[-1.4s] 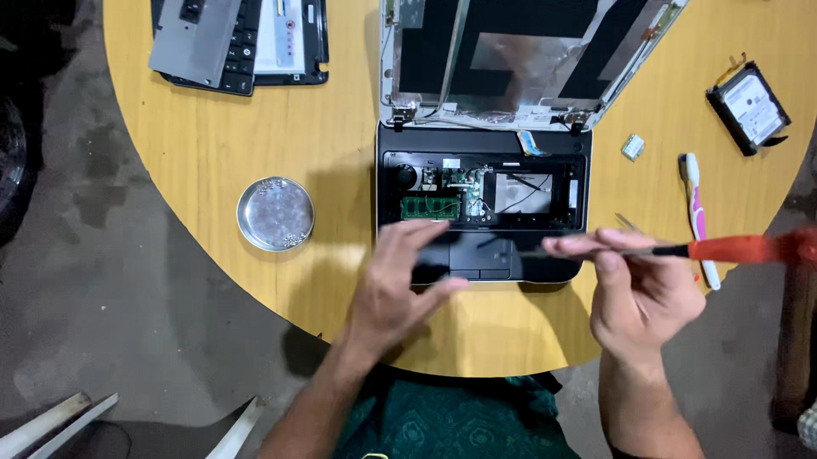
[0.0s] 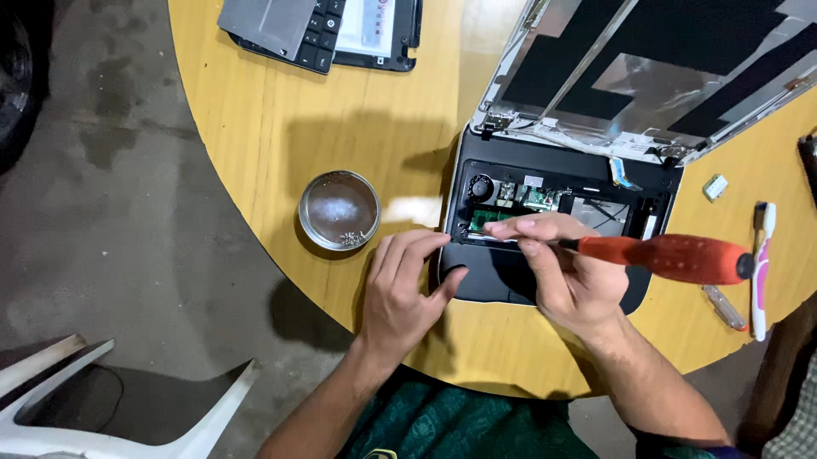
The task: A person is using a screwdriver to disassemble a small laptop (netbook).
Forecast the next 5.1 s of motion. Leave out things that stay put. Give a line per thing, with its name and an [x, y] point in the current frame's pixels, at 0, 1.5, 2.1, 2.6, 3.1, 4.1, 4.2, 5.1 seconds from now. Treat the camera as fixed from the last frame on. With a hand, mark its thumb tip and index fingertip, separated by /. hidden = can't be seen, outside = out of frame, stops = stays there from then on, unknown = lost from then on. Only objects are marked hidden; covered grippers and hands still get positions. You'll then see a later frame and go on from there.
red-handled screwdriver: [590, 247] [558, 251] [515, 267] [535, 306] [558, 299] [525, 291] [528, 288] [623, 323]
left hand: [467, 267]/[447, 237] [444, 262]/[444, 244] [505, 272]/[549, 244] [513, 282]/[540, 262] [532, 270]/[541, 260] [518, 255]/[503, 279] [521, 255]/[507, 279] [456, 333]/[467, 331]
right hand: [524, 241]/[522, 230] [483, 243]/[505, 245] [578, 368]/[620, 345] [569, 372]/[584, 369] [598, 362]/[607, 350] [536, 337]/[567, 349] [537, 319]/[575, 348] [595, 331]/[637, 247]

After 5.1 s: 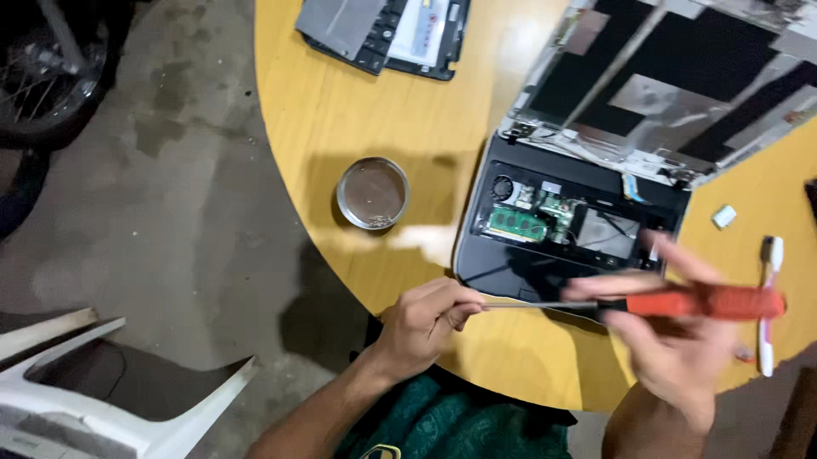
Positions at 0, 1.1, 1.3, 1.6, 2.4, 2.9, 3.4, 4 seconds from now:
red-handled screwdriver: [632, 303] [509, 183] [501, 183] [499, 186] [532, 176] [511, 178] [501, 182] [591, 185]
left hand: [475, 306]/[484, 308] [379, 231]/[382, 223] [377, 229]/[379, 226] [375, 228]/[380, 224] [385, 218]/[382, 213] [380, 225]/[375, 215] [375, 229]/[373, 226] [406, 241]/[397, 214]
right hand: [605, 312]/[648, 235] [446, 188]/[436, 197] [439, 192]/[429, 203] [441, 198]/[432, 206] [470, 188]/[456, 198] [449, 193]/[436, 203] [442, 198]/[431, 206] [528, 199]/[507, 207]

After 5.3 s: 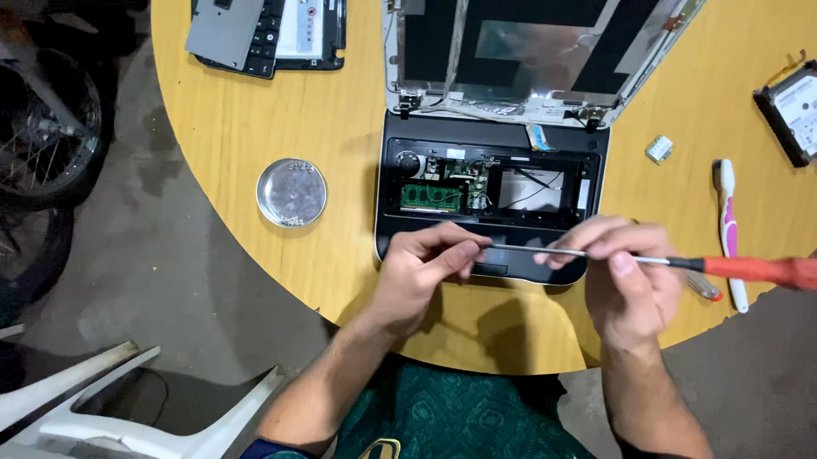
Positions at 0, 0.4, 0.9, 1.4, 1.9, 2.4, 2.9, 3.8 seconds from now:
red-handled screwdriver: [702, 265] [759, 331] [747, 331] [739, 300] [709, 257] [712, 236] [665, 218] [587, 193]
left hand: [476, 250]/[488, 244] [504, 255]/[521, 249] [502, 259]/[520, 253] [501, 263]/[512, 256] [492, 271]/[499, 265] [449, 251]/[426, 202] [388, 221]/[374, 193] [375, 216]/[375, 201]
right hand: [614, 257]/[597, 253] [669, 301]/[647, 292] [653, 301]/[633, 292] [645, 286]/[610, 277] [618, 266]/[584, 268] [633, 230]/[602, 230] [585, 209]/[559, 215] [512, 185]/[496, 192]

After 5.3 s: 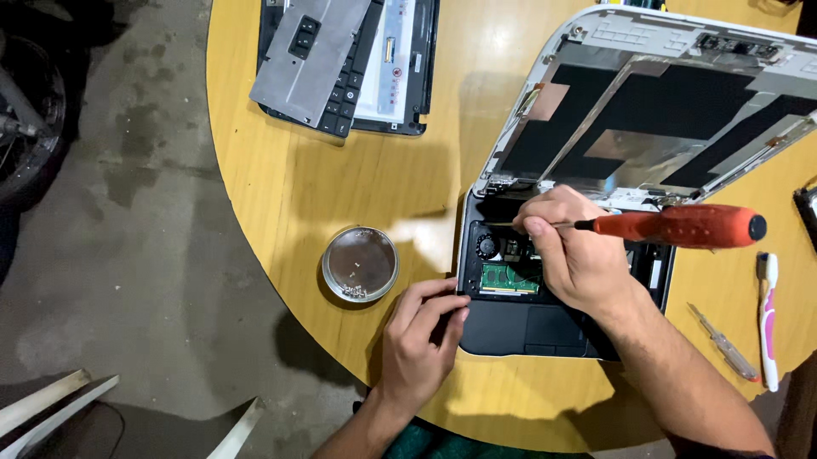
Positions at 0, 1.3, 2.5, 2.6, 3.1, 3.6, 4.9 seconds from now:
red-handled screwdriver: [603, 226] [593, 244] [553, 263] [557, 265] [582, 246] [589, 236] [562, 219]
left hand: [462, 308]/[465, 299] [558, 247]/[584, 243] [529, 229]/[525, 243] [550, 225]/[541, 253] [560, 227]/[538, 250] [565, 213]/[533, 242] [533, 236]/[503, 236]
right hand: [534, 218]/[521, 222] [645, 241]/[657, 245] [595, 288]/[602, 289] [563, 284]/[617, 291] [610, 264]/[645, 266] [641, 273]/[666, 262] [666, 250]/[626, 235]

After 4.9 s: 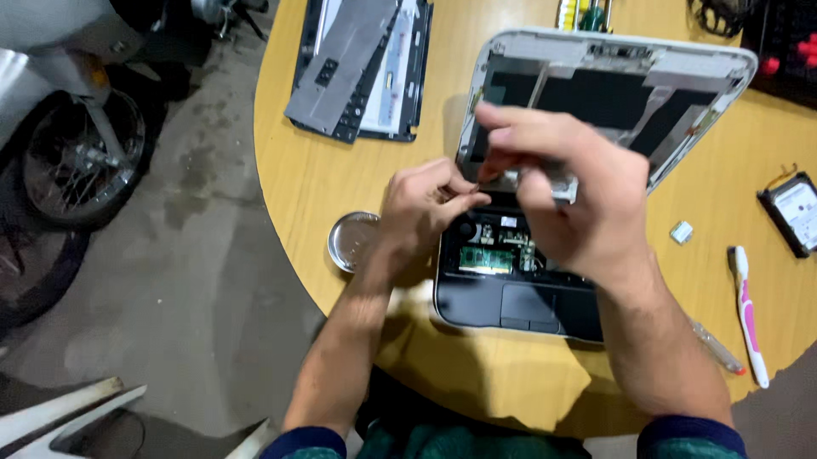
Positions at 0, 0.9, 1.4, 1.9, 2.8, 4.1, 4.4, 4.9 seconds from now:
red-handled screwdriver: [493, 166] [489, 151] [578, 201] [628, 225] [536, 187] [516, 188] [582, 207] [633, 217]
left hand: [490, 199]/[468, 202] [467, 190]/[487, 191] [490, 235]/[514, 217] [485, 266]/[462, 232] [444, 265]/[449, 246] [489, 209]/[483, 202] [523, 231]/[498, 221] [458, 270]/[445, 252]
right hand: [539, 160]/[500, 140] [490, 166]/[534, 136] [595, 186]/[627, 131] [609, 218]/[622, 197] [524, 189]/[526, 154] [519, 188]/[516, 129] [531, 205]/[524, 205] [594, 219]/[571, 227]

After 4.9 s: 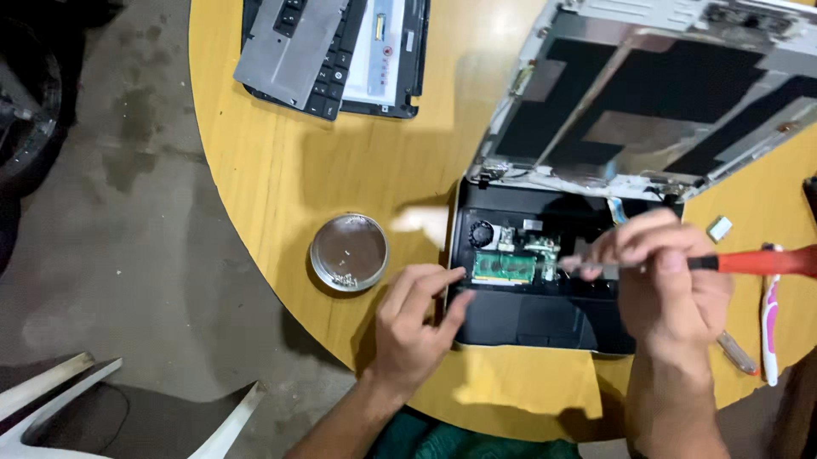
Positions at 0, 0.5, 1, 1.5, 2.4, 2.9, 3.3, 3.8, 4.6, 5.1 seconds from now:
red-handled screwdriver: [717, 263] [655, 244] [659, 250] [691, 291] [725, 361] [739, 379] [735, 389] [735, 404] [730, 361] [659, 185]
left hand: [473, 294]/[456, 271] [469, 278]/[466, 259] [476, 283]/[474, 277] [486, 296]/[477, 292] [526, 327]/[522, 312] [523, 329]/[524, 322] [522, 336]/[526, 332] [523, 345]/[525, 345] [542, 365]/[516, 312] [452, 292]/[462, 259]
right hand: [661, 256]/[626, 261] [618, 250]/[589, 259] [623, 254]/[591, 262] [648, 289]/[613, 296] [675, 345]/[640, 342] [690, 363]/[654, 361] [685, 371]/[652, 370] [684, 383]/[649, 377] [648, 342]/[616, 335] [600, 185]/[577, 185]

